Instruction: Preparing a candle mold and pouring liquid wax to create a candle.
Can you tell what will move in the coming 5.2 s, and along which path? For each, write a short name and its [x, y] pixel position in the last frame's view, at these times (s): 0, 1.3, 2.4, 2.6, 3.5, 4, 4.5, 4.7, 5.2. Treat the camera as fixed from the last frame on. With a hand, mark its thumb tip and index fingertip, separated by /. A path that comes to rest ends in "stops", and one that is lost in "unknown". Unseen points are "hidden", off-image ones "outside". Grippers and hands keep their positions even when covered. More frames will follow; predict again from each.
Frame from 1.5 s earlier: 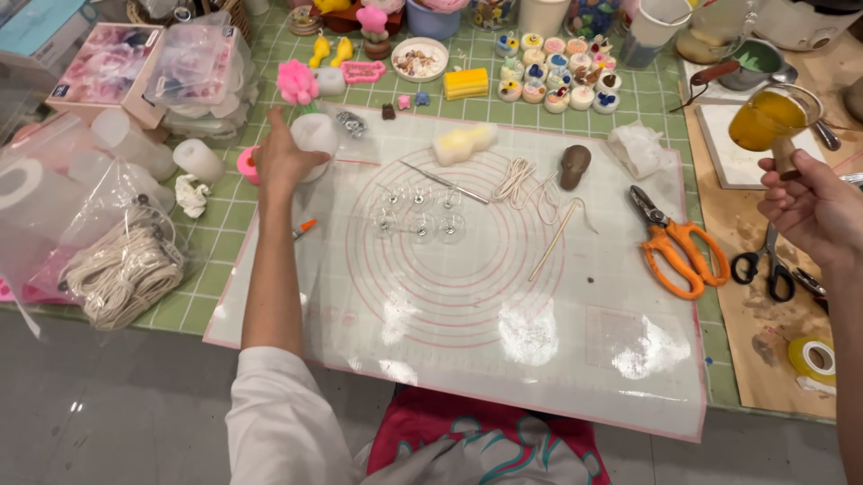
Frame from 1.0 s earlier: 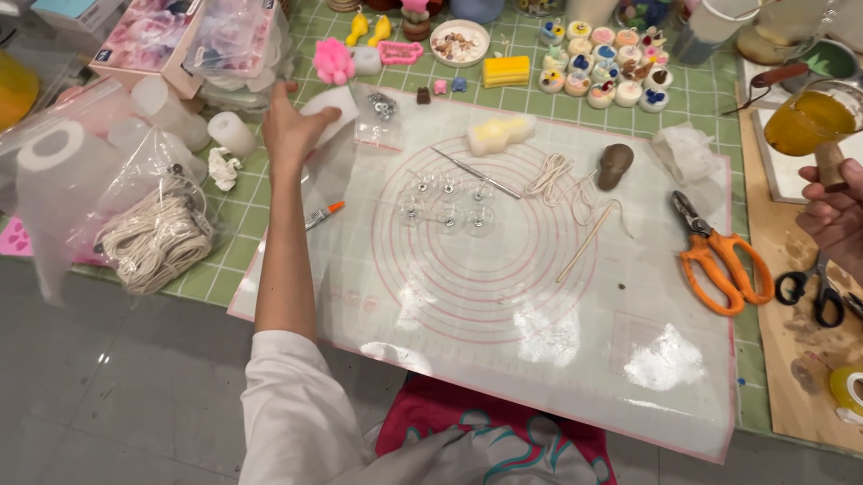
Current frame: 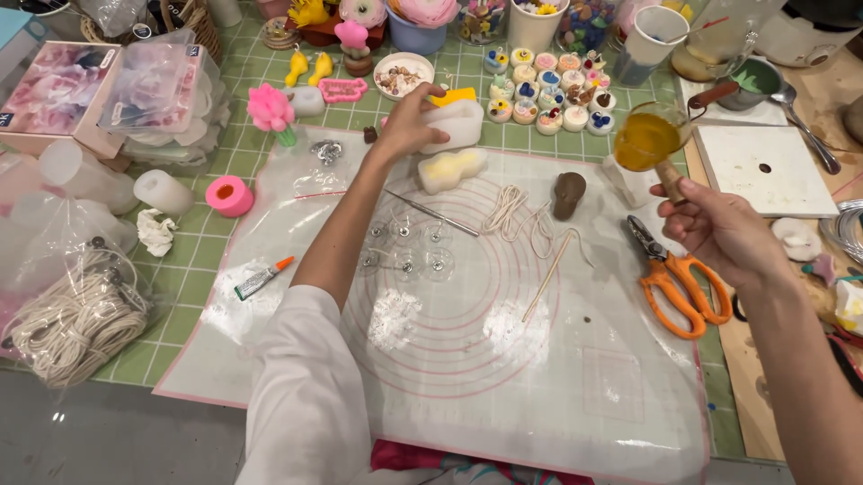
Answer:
white rectangular silicone mold: [452, 127] [462, 141] stops
glass pouring cup with wooden handle: [651, 137] [532, 96] [514, 101] [511, 102] [497, 110] stops
left hand: [446, 140]/[443, 93] [199, 19]/[225, 31] [269, 34]/[300, 57] [268, 36]/[298, 52] [276, 39]/[304, 52] stops
right hand: [686, 182]/[656, 192] [564, 128]/[543, 138] [548, 132]/[535, 143] [545, 133]/[531, 143] [533, 143]/[519, 152] stops

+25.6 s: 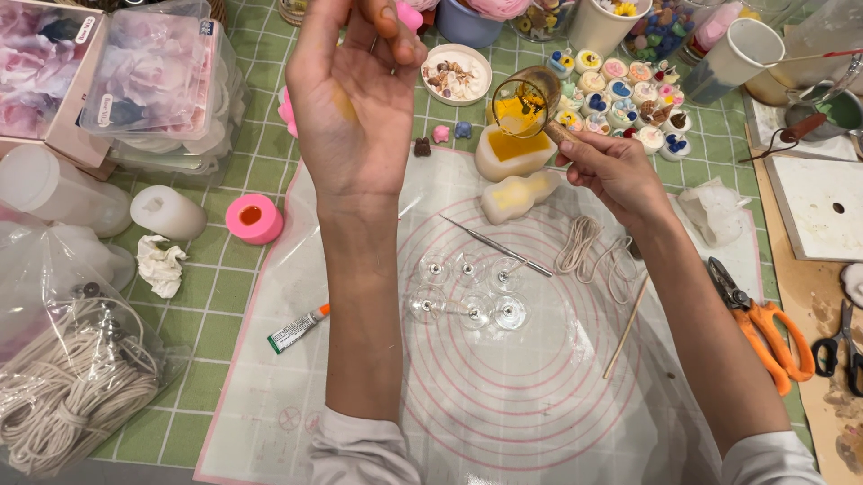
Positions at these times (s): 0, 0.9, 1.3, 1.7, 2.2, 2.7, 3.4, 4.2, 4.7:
left hand: outside/[360, 21] outside/[358, 19] outside/[360, 19] outside/[360, 19] outside/[359, 20] outside/[359, 18] outside/[360, 17] outside/[382, 15] outside/[384, 22]

